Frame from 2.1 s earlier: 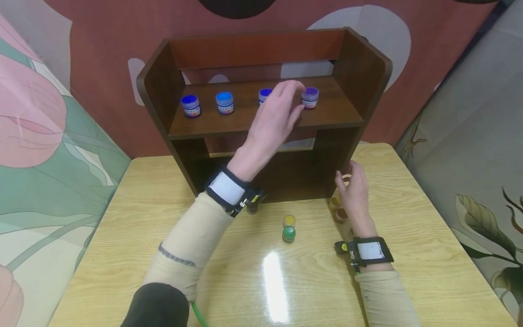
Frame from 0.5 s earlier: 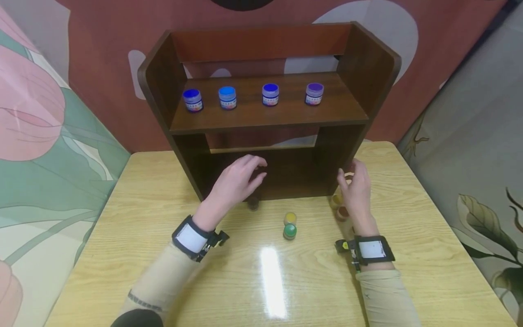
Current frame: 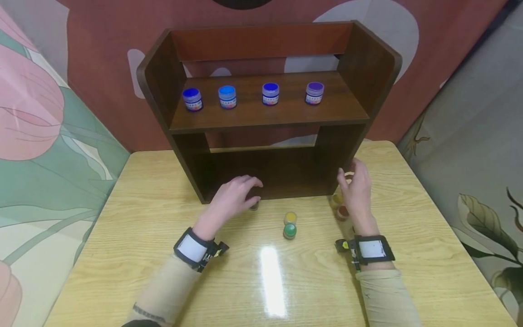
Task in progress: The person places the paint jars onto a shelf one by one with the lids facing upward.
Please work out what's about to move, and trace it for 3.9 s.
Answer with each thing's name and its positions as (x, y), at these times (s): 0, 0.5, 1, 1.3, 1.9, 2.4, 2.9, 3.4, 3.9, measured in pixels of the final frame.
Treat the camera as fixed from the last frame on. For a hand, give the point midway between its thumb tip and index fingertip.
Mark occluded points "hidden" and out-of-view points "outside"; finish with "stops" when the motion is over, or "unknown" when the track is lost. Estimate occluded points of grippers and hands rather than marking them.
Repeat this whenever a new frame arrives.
left hand: (263, 193) (260, 204) stops

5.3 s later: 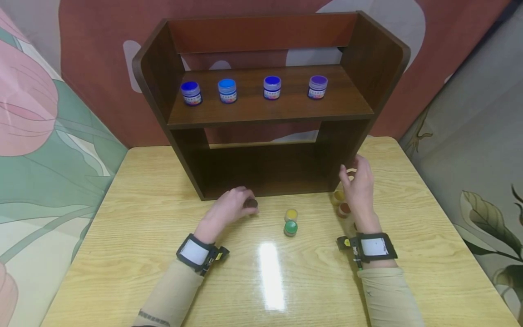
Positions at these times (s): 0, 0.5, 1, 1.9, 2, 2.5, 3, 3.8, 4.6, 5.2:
dark brown paint jar: (251, 204) (252, 206) (252, 206) (256, 194) (256, 193) (256, 192) (255, 191) (256, 182) (277, 162) (290, 145)
left hand: (258, 208) (255, 211) (256, 210) (261, 196) (261, 196) (261, 194) (260, 192) (261, 184) (281, 165) (296, 146)

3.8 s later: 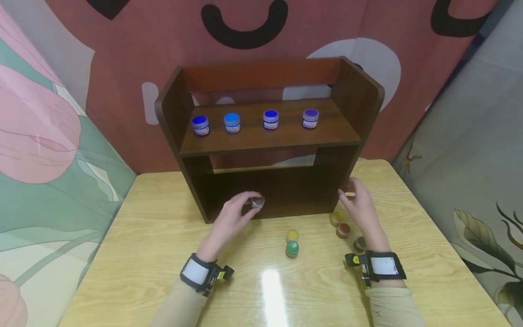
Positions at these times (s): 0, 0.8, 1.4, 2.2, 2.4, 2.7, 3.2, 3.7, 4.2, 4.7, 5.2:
dark brown paint jar: (257, 202) (276, 183) (288, 167) (306, 147) (310, 141) (317, 137) (326, 133) (333, 129) (339, 123) (343, 118) (346, 117)
left hand: (262, 204) (280, 185) (293, 168) (309, 149) (314, 144) (321, 140) (330, 135) (336, 131) (345, 124) (348, 119) (350, 117)

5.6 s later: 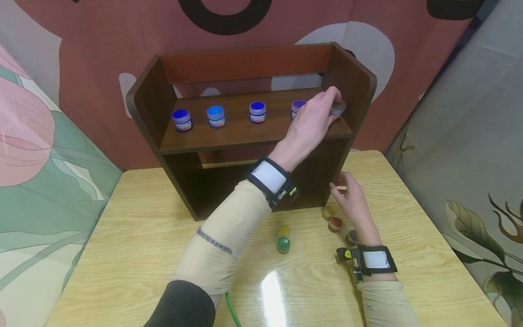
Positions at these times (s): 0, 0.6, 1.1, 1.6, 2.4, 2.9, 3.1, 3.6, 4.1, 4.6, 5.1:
left hand: (342, 107) (342, 107) (341, 107) (341, 108) (338, 116) (320, 148) (308, 159) (266, 176) (212, 170) (180, 168) (182, 172)

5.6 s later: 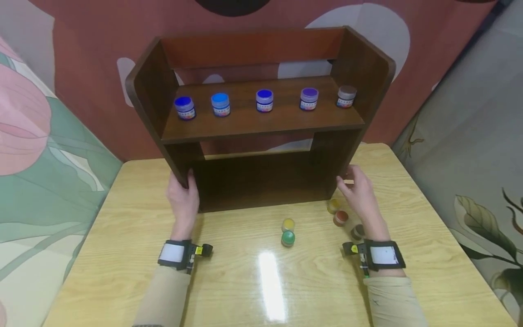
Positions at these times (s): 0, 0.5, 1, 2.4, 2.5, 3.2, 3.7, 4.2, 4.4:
yellow paint jar: (288, 225) (288, 225) (288, 225) (287, 223) (287, 223) (288, 222) (291, 217) (295, 209) (296, 204)
right hand: (343, 173) (343, 176) (337, 189) (289, 227) (289, 228) (288, 227) (291, 219) (293, 210) (295, 207)

